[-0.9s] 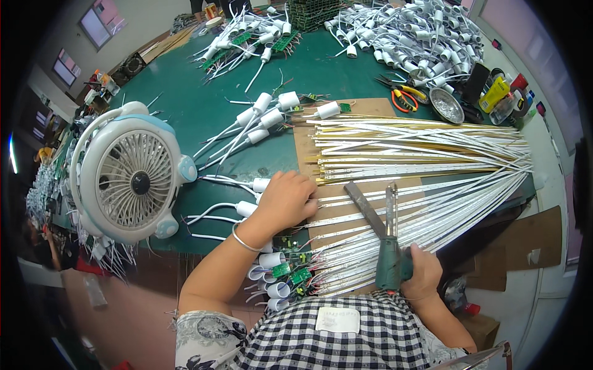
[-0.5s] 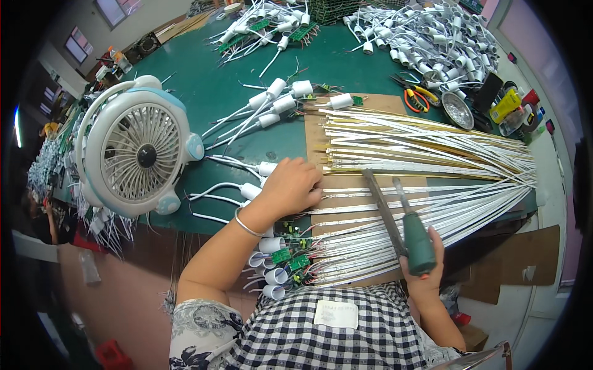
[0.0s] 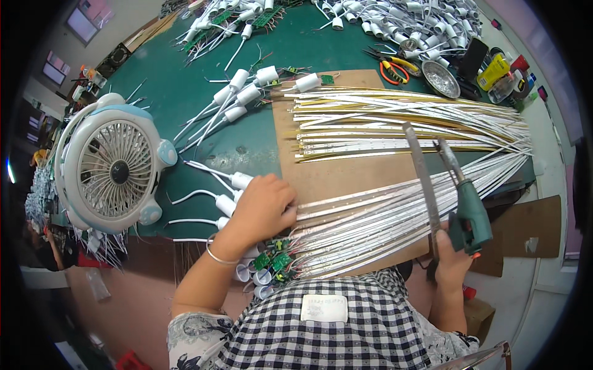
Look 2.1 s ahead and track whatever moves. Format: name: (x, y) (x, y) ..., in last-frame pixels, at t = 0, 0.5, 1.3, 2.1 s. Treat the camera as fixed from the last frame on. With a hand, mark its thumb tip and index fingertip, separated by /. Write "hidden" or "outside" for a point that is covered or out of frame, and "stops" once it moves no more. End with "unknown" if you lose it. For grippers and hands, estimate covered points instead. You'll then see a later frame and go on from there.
green soldering gun: (470, 211) (485, 196) (466, 192) (398, 136)
flat metal bar: (425, 185) (443, 175) (429, 159) (429, 159)
white LED strip with yellow backing: hidden (371, 159) (369, 175) (364, 186)
left hand: (292, 208)/(288, 206) (307, 178)/(308, 162) (298, 198)/(296, 190) (277, 187)/(276, 173)
right hand: (439, 234)/(450, 220) (456, 218)/(471, 205) (458, 202)/(483, 186) (382, 167)/(385, 140)

